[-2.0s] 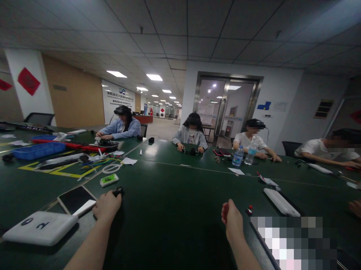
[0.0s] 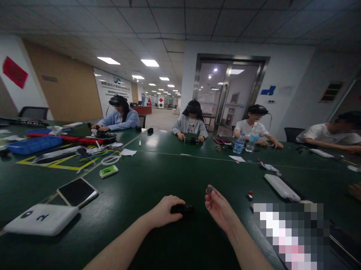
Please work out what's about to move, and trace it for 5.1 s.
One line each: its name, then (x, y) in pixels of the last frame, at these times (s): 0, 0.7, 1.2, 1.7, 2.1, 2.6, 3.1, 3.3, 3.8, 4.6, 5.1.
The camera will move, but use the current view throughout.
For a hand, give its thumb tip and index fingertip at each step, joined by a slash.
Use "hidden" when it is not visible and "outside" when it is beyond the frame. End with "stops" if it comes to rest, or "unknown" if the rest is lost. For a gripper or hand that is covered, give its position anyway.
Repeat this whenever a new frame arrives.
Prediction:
small black device: (182, 209) (180, 209) (180, 209) (181, 209) (183, 211) (183, 209) (182, 210) (181, 209) (184, 205) (115, 184) (116, 184)
small button battery: (209, 190) (206, 191) (188, 206) hidden hidden hidden hidden hidden hidden hidden hidden
left hand: (181, 218)/(187, 206) (180, 217)/(186, 204) (181, 217)/(187, 206) (180, 217)/(184, 207) (180, 219)/(189, 214) (180, 217)/(188, 216) (179, 218)/(182, 206) (179, 217)/(182, 206) (174, 210)/(183, 206) (113, 185)/(113, 182) (114, 184)/(114, 181)
right hand: (211, 191)/(209, 187) (206, 192)/(206, 189) (188, 212)/(186, 206) (187, 216)/(183, 210) (188, 218)/(185, 213) (187, 219)/(185, 215) (188, 219)/(186, 212) (187, 216)/(185, 213) (190, 212)/(188, 204) (200, 201)/(197, 199) (200, 201)/(197, 200)

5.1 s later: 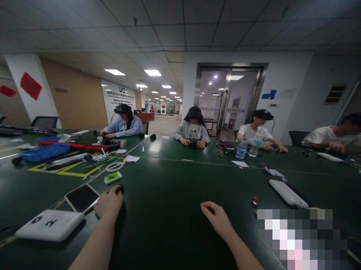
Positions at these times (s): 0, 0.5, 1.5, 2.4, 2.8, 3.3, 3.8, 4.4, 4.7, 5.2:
small black device: (120, 190) (119, 189) (134, 189) (184, 220) (183, 222) (183, 215) stops
small button battery: hidden hidden hidden hidden (191, 218) (227, 196) (221, 193) hidden hidden hidden
left hand: (119, 190)/(119, 187) (118, 190)/(116, 188) (136, 192)/(134, 188) (185, 229)/(191, 220) (184, 231)/(187, 225) (180, 224)/(180, 222) (179, 224)/(183, 213) (180, 224)/(186, 213) stops
right hand: (203, 208)/(200, 206) (203, 209)/(200, 207) (203, 209)/(199, 208) (191, 226)/(189, 221) (191, 223)/(189, 217) (228, 193)/(227, 193) (222, 193)/(223, 191) (190, 219)/(186, 211) (188, 222)/(182, 215) (188, 223)/(182, 216)

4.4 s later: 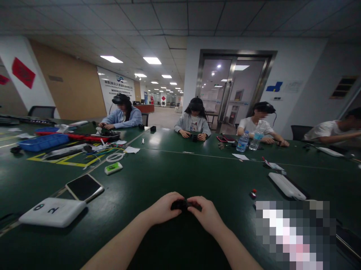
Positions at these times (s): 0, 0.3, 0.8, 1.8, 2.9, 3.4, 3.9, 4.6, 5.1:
small black device: (180, 205) (181, 206) (181, 206) (181, 206) (159, 187) (122, 180) (121, 179) (120, 180) (133, 179)
left hand: (180, 213)/(186, 203) (180, 213)/(186, 203) (180, 213)/(187, 204) (180, 214)/(186, 202) (156, 192)/(159, 183) (120, 180)/(120, 176) (120, 181)/(120, 177) (120, 181)/(116, 183) (134, 181)/(130, 178)
right hand: (190, 209)/(186, 201) (188, 211)/(182, 205) (187, 213)/(182, 206) (189, 211)/(184, 207) (213, 192)/(211, 190) stops

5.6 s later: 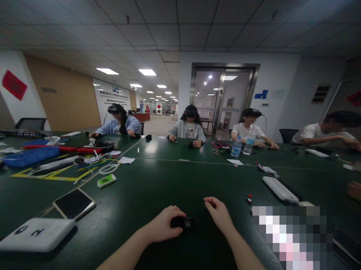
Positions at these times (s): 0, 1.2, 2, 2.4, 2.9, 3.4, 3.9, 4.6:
small button battery: hidden (215, 195) (216, 196) (215, 197) (214, 197) (190, 213) hidden hidden
right hand: (207, 203)/(204, 200) (215, 194)/(215, 194) (218, 194)/(217, 196) (215, 195)/(216, 194) (214, 195)/(215, 194) (191, 218)/(189, 212) (187, 228)/(183, 222) (187, 228)/(183, 221)

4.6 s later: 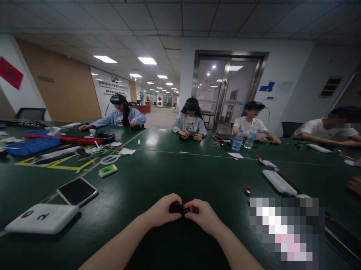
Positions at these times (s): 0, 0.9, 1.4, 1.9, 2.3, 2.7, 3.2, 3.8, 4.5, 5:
small black device: (179, 208) (182, 211) (129, 179) (120, 181) (120, 182) (119, 182) (119, 182) (117, 182) (125, 181) (182, 207)
left hand: (180, 217)/(182, 208) (181, 217)/(187, 211) (130, 182)/(131, 179) (118, 183)/(119, 179) (118, 183)/(119, 179) (117, 183)/(116, 179) (117, 183)/(116, 179) (117, 183)/(111, 181) (128, 182)/(121, 182) (182, 216)/(186, 206)
right hand: (186, 216)/(183, 210) (186, 218)/(182, 210) (198, 200)/(195, 197) (199, 199)/(195, 197) (199, 200)/(195, 197) (199, 200)/(195, 198) (199, 201)/(195, 198) (198, 201)/(194, 198) stops

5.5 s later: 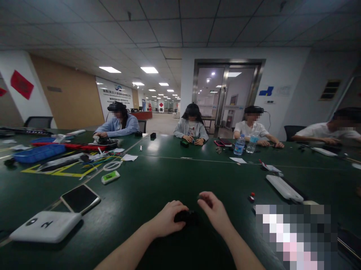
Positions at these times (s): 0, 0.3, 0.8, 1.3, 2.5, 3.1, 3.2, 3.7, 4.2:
small black device: (186, 217) (185, 216) (184, 216) (184, 215) (183, 215) (185, 217) (188, 217) (126, 187) (124, 187)
small button battery: (200, 197) (221, 191) (219, 192) (217, 193) hidden hidden hidden hidden hidden
left hand: (183, 226)/(190, 214) (184, 224)/(190, 210) (183, 224)/(190, 209) (183, 225)/(190, 210) (182, 225)/(188, 208) (183, 224)/(191, 218) (182, 223)/(191, 218) (126, 189)/(127, 185) (122, 190)/(123, 185)
right hand: (201, 201)/(200, 197) (223, 189)/(222, 189) (220, 190)/(220, 191) (217, 191)/(218, 192) (189, 222)/(186, 217) (189, 225)/(186, 220) (190, 224)/(187, 216) (199, 209)/(196, 206) (198, 209)/(196, 207)

